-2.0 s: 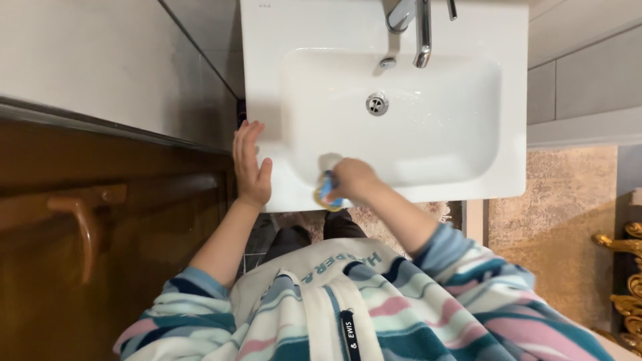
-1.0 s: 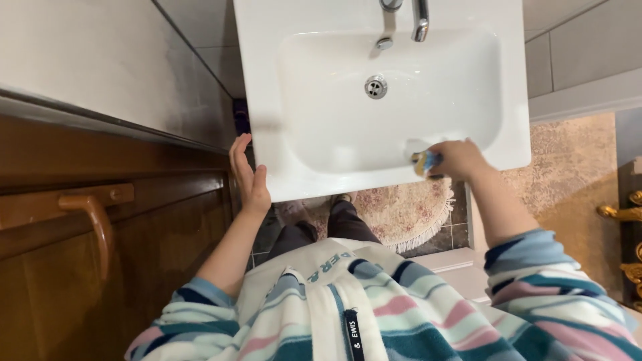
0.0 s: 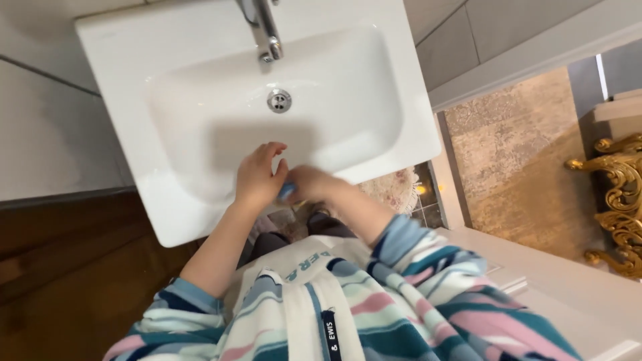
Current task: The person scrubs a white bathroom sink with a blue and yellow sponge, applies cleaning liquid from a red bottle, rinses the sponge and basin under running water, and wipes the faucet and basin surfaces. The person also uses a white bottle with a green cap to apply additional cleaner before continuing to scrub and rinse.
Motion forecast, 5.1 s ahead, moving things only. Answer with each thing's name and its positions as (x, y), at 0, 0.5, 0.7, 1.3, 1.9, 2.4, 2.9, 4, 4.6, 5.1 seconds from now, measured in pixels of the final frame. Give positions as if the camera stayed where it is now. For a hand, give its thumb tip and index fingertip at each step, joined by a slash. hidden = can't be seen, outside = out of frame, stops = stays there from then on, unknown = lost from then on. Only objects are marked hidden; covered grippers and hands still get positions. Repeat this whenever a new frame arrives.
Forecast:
blue and yellow sponge: (288, 191) (388, 152) (401, 144) (409, 133) (423, 136) (404, 65) (398, 59) (328, 6) (306, 6) (311, 8)
left hand: (282, 163)/(282, 146) (347, 151)/(338, 162) (355, 153)/(342, 166) (354, 154)/(344, 169) (359, 156)/(347, 170) (365, 163)/(346, 174) (281, 141)/(262, 133) (295, 122)/(282, 97) (287, 156)/(278, 155) (288, 83)/(274, 69)
right hand: (297, 200)/(292, 182) (386, 146)/(388, 132) (411, 147)/(389, 137) (422, 138)/(403, 125) (419, 149)/(429, 122) (397, 87)/(411, 52) (394, 73)/(409, 40) (330, 40)/(320, 3) (306, 39)/(288, 1) (315, 43)/(298, 1)

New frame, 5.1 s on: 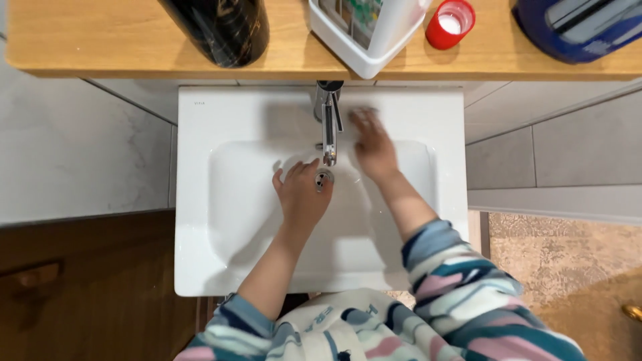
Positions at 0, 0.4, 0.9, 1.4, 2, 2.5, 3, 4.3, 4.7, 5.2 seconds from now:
blue and yellow sponge: (364, 116) (352, 139) (349, 152) (329, 139) (335, 120) (333, 150) (344, 158) (328, 70) (344, 108) (344, 70)
left hand: (326, 180)/(318, 163) (339, 146)/(326, 150) (324, 172)/(313, 151) (302, 178)/(299, 156) (306, 185)/(305, 164) (305, 184)/(305, 164) (299, 188)/(301, 168) (286, 195)/(284, 175) (241, 219)/(238, 198) (239, 209)/(238, 186)
right hand: (360, 143)/(354, 110) (349, 160)/(349, 115) (356, 139)/(346, 131) (315, 125)/(320, 128) (325, 107)/(335, 112) (326, 128)/(327, 135) (322, 167)/(350, 156) (321, 103)/(326, 101) (326, 119)/(335, 105) (351, 62)/(356, 66)

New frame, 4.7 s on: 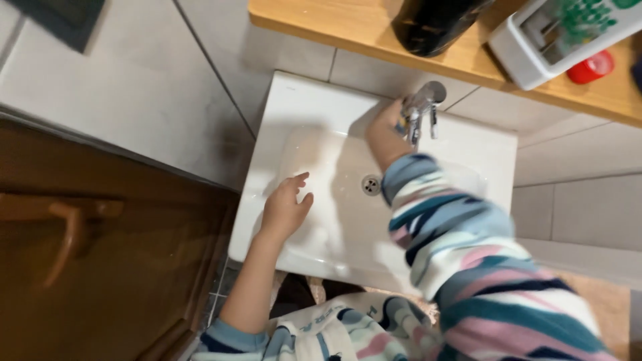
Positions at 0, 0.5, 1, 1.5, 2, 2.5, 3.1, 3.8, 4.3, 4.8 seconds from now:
blue and yellow sponge: (403, 120) (406, 87) (432, 119) (418, 109) (456, 132) (410, 133) (388, 170) (367, 176) (373, 162) (354, 150)
left hand: (309, 197)/(305, 178) (309, 187)/(309, 166) (327, 184)/(331, 165) (353, 195)/(356, 176) (340, 198)/(343, 177) (336, 200)/(338, 181) (332, 206)/(335, 189) (318, 208)/(318, 190) (307, 211)/(307, 195) (311, 212)/(312, 195)
right hand: (386, 126)/(393, 116) (417, 81)/(417, 86) (432, 118)/(430, 122) (404, 113)/(411, 115) (453, 124)/(460, 120) (426, 125)/(418, 125) (379, 151)/(384, 149) (367, 175)/(368, 180) (387, 163)/(380, 166) (352, 153)/(362, 157)

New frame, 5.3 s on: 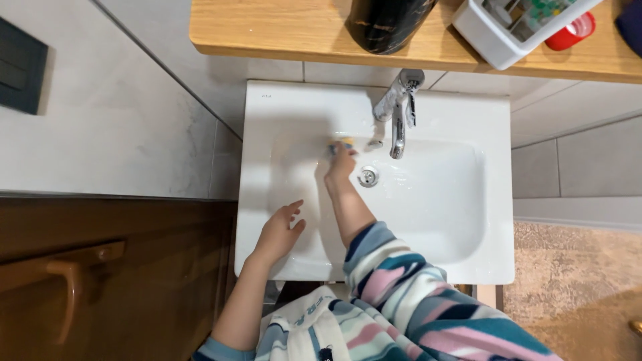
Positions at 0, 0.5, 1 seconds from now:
blue and yellow sponge: (342, 148) (451, 165) (449, 174)
left hand: (302, 224)/(300, 205) (311, 224)/(310, 204) (371, 226)/(373, 207)
right hand: (336, 141)/(343, 147) (430, 163)/(457, 157) (431, 193)/(443, 178)

